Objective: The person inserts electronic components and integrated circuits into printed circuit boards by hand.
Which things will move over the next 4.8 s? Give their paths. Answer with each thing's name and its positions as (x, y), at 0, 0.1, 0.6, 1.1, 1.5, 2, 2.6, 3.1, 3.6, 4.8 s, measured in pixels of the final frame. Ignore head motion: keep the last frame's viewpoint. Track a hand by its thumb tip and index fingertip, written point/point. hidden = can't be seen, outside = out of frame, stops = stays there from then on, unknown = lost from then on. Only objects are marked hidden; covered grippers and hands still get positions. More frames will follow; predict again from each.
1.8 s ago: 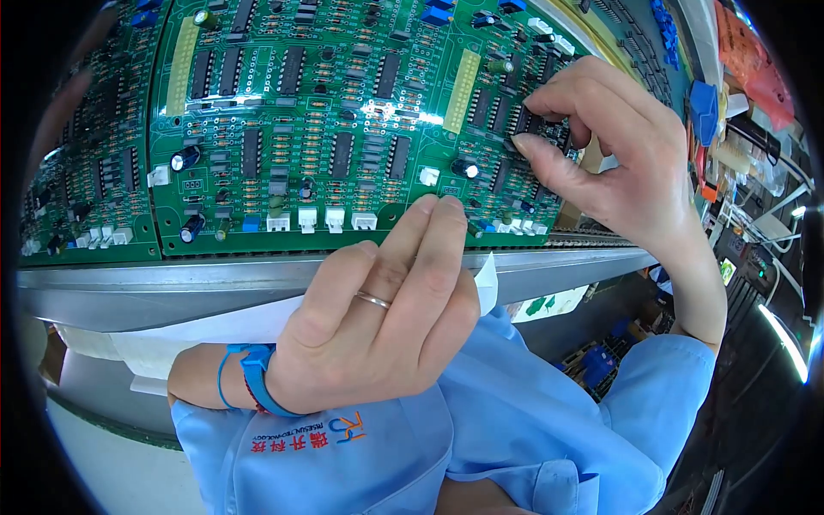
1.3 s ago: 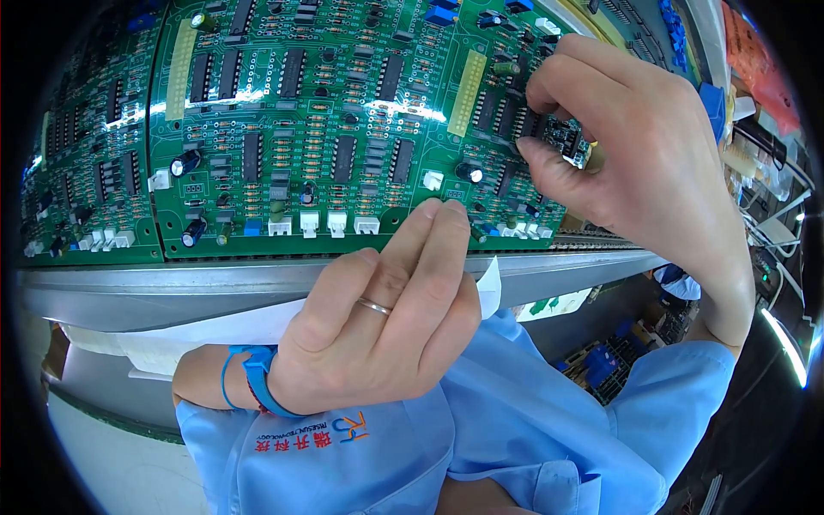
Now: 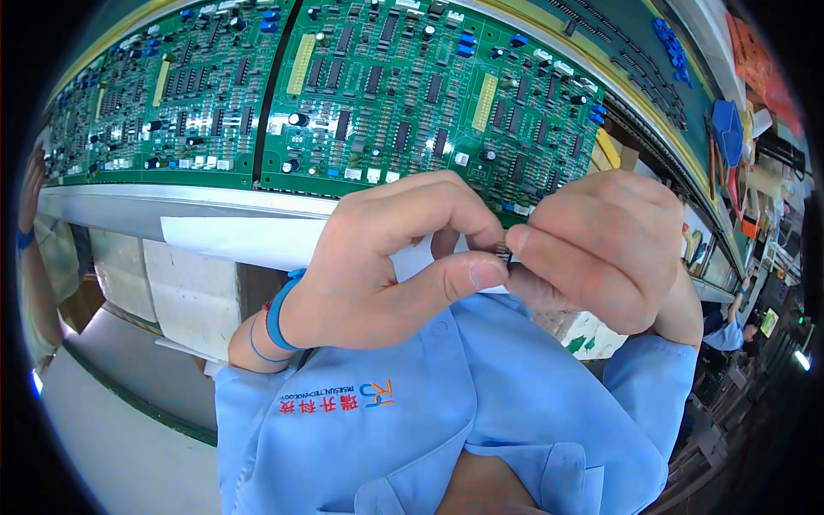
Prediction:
black integrated circuit chip: (503, 255) (497, 254) (484, 267) (498, 263) (549, 261) (561, 253) (553, 272) (569, 171) (542, 138) (552, 146)
left hand: (499, 279)/(483, 243) (494, 278)/(481, 251) (482, 302)/(469, 270) (493, 320)/(487, 257) (527, 293)/(519, 272) (524, 283)/(515, 269) (520, 295)/(514, 277) (495, 301)/(501, 260) (500, 260)/(488, 234) (502, 259)/(489, 239)
right hand: (498, 267)/(516, 228) (493, 269)/(512, 233) (474, 272)/(496, 257) (490, 285)/(517, 233) (549, 278)/(569, 246) (552, 262)/(566, 241) (542, 276)/(564, 250) (579, 194)/(595, 159) (560, 154)/(562, 125) (573, 162)/(569, 131)

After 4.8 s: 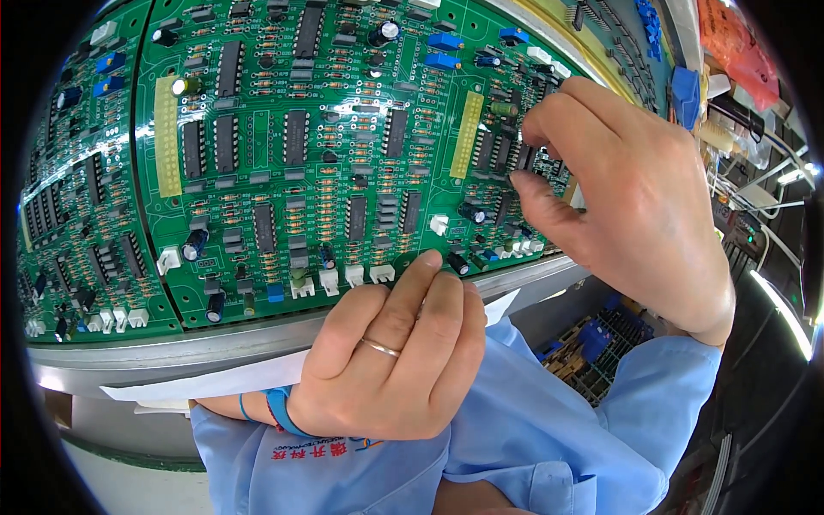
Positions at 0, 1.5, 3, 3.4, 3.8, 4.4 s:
black integrated circuit chip: (523, 156) (522, 155) (595, 197) (622, 192) (614, 184) (622, 187)
green printed circuit board panel: (393, 148) (393, 148) (594, 180) (625, 195) (632, 189) (657, 231)
left hand: (476, 310)/(458, 291) (463, 305)/(460, 289) (530, 267)/(560, 251) (529, 282)/(542, 264) (527, 288)/(536, 270) (532, 291)/(535, 269)
right hand: (548, 173)/(550, 142) (530, 171)/(536, 140) (603, 218)/(603, 201) (624, 200)/(626, 198) (615, 189)/(621, 195) (625, 194)/(634, 186)

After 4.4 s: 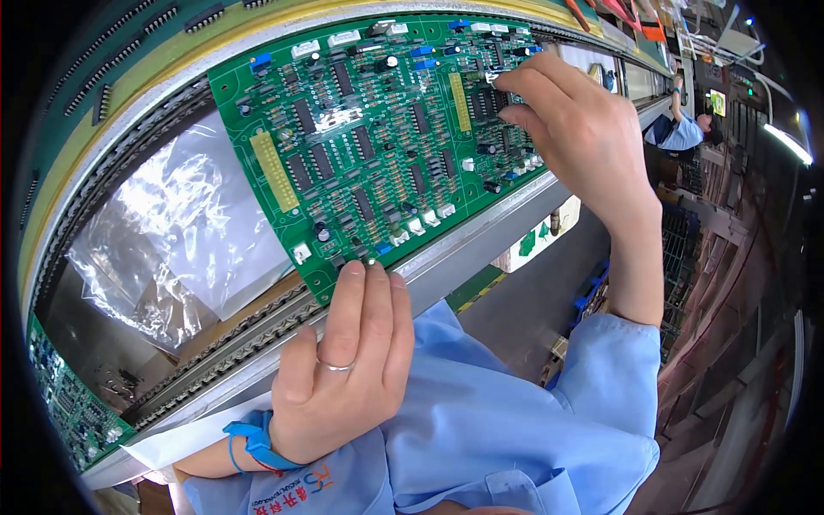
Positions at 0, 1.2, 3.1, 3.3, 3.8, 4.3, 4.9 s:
black integrated circuit chip: (498, 99) (515, 91) hidden hidden hidden (502, 86) (512, 86)
left hand: (377, 319)/(380, 287) (398, 313)/(387, 275) (445, 301)/(435, 261) (439, 266)/(421, 227) (440, 275)/(425, 233) (393, 302)/(385, 264) (389, 295)/(388, 265)
right hand: (512, 106)/(514, 88) (519, 99)/(517, 76) (578, 96)/(559, 70) (530, 76)/(515, 52) (546, 82)/(530, 63) (511, 96)/(508, 73) (530, 100)/(520, 70)

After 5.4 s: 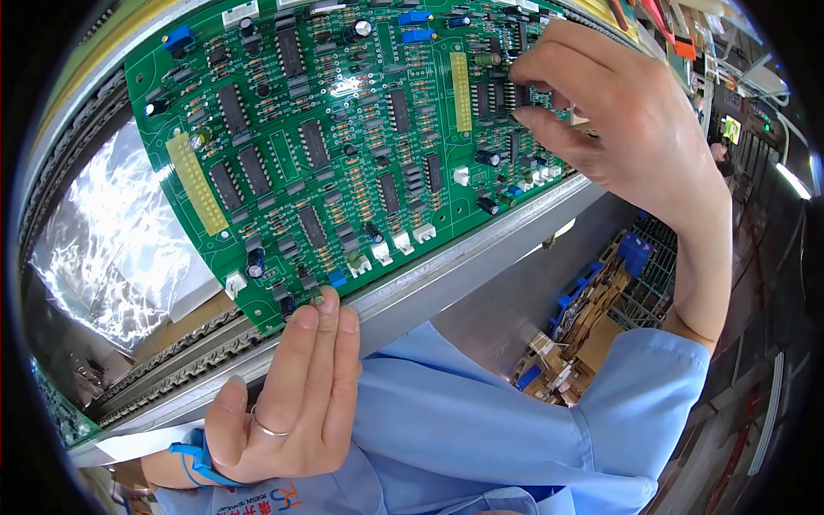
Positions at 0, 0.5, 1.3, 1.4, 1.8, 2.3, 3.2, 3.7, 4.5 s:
black integrated circuit chip: (512, 95) (506, 89) (524, 89) (526, 89) (527, 92) (535, 85) (537, 84) (532, 87) (527, 83)
green printed circuit board panel: (386, 135) (392, 121) (424, 108) (428, 108) (428, 108) (435, 102) (404, 112) stops
left hand: (326, 354)/(330, 315) (339, 350)/(329, 310) (331, 360)/(335, 318) (333, 362)/(338, 320) (334, 364)/(341, 319) (330, 359)/(334, 317) (333, 346)/(347, 307) (338, 345)/(348, 308) (330, 342)/(340, 309)
right hand: (538, 122)/(524, 80) (513, 97)/(534, 99) (527, 89)/(540, 97) (528, 91)/(541, 96) (529, 94)/(541, 97) (541, 86)/(552, 92) (543, 80)/(561, 98) (557, 93)/(569, 101) (553, 90)/(566, 99)

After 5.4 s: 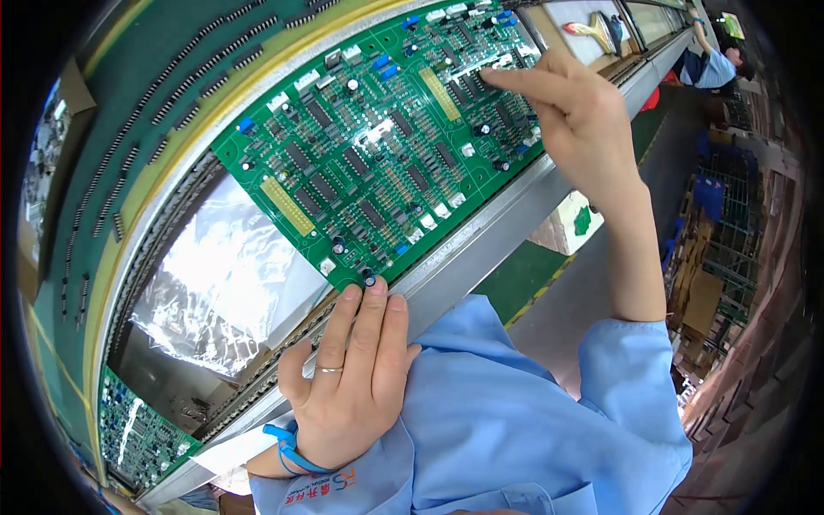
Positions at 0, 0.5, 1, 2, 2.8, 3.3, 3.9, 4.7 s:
green printed circuit board panel: (390, 135) (394, 121) (364, 164) (248, 303) stops
white printed instruction sheet: (238, 451) (238, 451) (238, 451) (238, 451) (238, 451) (242, 475) outside outside
left hand: (407, 346)/(384, 301) (400, 337)/(370, 301) (418, 347)/(421, 319) (405, 363)/(426, 323) (380, 393)/(416, 355) (325, 418)/(305, 409) outside outside
right hand: (530, 96)/(497, 78) (557, 118)/(575, 79) (566, 136)/(571, 95) outside outside outside (549, 49)/(521, 22) (408, 510)/(385, 502)

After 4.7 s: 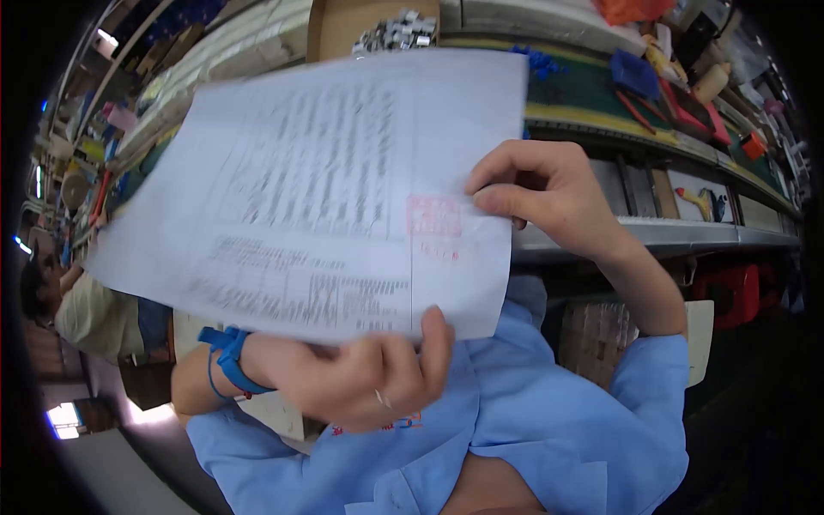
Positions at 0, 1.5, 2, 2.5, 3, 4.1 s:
white printed instruction sheet: (335, 193) (327, 105) (321, 100) (317, 166) (236, 146) (390, 189)
small blue trimmer component: hidden (563, 96) (564, 108) (565, 124) (566, 141) (561, 142)
left hand: (424, 362)/(422, 329) (349, 148)/(321, 134) (344, 136)/(332, 126) (210, 99)/(211, 90) (187, 101)/(192, 113) (364, 116)/(363, 114)
right hand: (478, 206)/(475, 194) (564, 96)/(557, 88) (560, 90)/(559, 89) (564, 87)/(560, 75) (563, 151)/(556, 131) (562, 147)/(558, 138)

